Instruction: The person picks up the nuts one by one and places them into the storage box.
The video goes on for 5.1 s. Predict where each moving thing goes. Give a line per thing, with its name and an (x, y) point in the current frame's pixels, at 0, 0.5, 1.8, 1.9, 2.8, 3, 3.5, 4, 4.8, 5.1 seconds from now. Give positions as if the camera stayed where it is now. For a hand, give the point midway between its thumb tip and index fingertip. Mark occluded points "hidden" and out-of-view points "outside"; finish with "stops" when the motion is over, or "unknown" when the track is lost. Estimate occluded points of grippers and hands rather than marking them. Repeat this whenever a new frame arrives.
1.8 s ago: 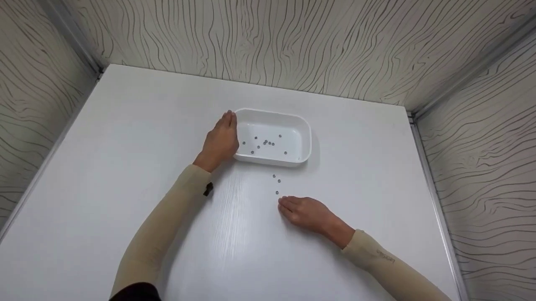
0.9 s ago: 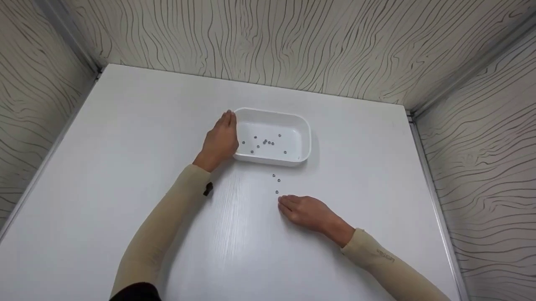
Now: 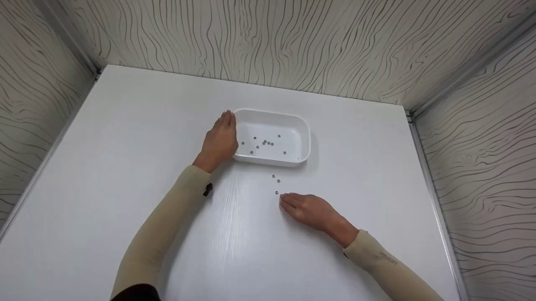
small metal nut: hidden (285, 193) (298, 161) (297, 157) (295, 138) (292, 137) (290, 137) (289, 134) (280, 148) (280, 148)
right hand: (294, 210) (295, 206) (307, 169) (306, 165) (302, 146) (299, 144) (296, 142) stops

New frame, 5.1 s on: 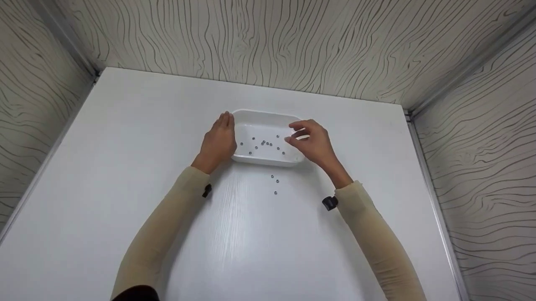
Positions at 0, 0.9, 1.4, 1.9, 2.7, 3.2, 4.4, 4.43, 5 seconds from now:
right hand: (294, 140) (289, 166) (286, 189) (283, 206) (286, 207) (286, 207) (285, 202) (285, 202) (286, 191)

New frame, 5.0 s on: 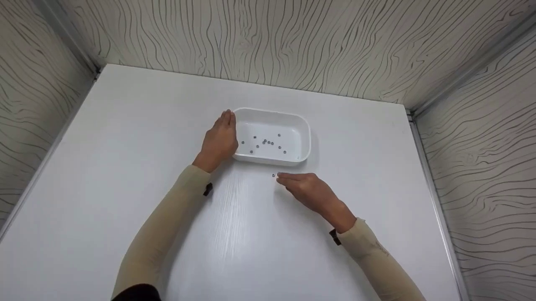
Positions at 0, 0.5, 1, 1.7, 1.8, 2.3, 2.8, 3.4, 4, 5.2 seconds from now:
small metal nut: hidden (291, 154) (296, 138) (293, 128) (293, 128) (277, 141) stops
right hand: (288, 191) (300, 164) (304, 146) (299, 135) (299, 134) (301, 135) (302, 135) (298, 142) (294, 160) (288, 193)

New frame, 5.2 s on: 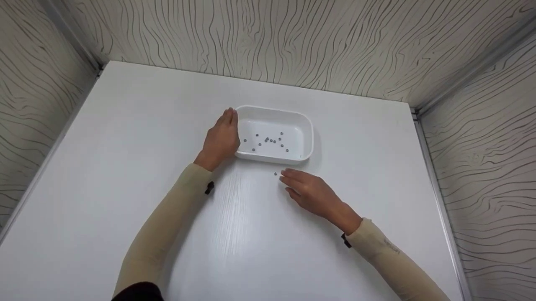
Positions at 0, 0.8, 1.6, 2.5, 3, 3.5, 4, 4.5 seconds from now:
small metal nut: hidden hidden hidden hidden hidden (285, 178) (288, 169) (294, 158)
right hand: (290, 191) (292, 191) (292, 194) (292, 197) (294, 195) (295, 189) (296, 178) (303, 166)

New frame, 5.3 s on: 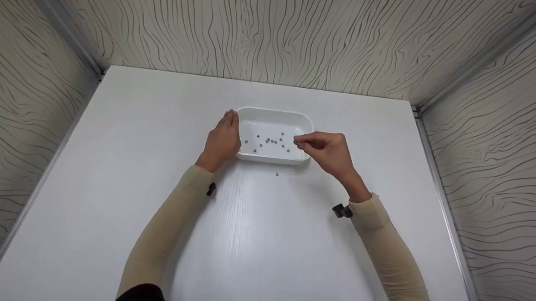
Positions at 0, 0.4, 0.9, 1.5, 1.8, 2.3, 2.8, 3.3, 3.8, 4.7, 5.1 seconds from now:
small metal nut: (296, 142) (290, 133) (288, 125) (283, 125) (282, 125) (274, 136) stops
right hand: (304, 150) (298, 139) (296, 131) (290, 130) (289, 131) (288, 128) (289, 132) (291, 141) (288, 151) (282, 176) (280, 186)

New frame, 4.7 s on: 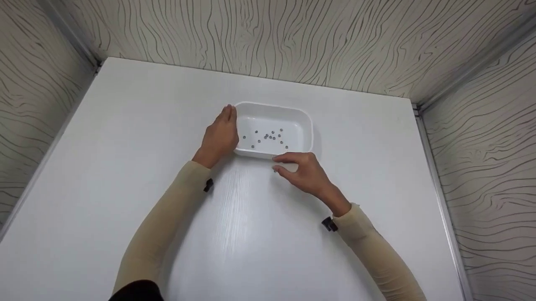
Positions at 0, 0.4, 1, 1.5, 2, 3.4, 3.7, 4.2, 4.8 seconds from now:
right hand: (280, 173) (278, 183) (280, 184) (285, 185) stops

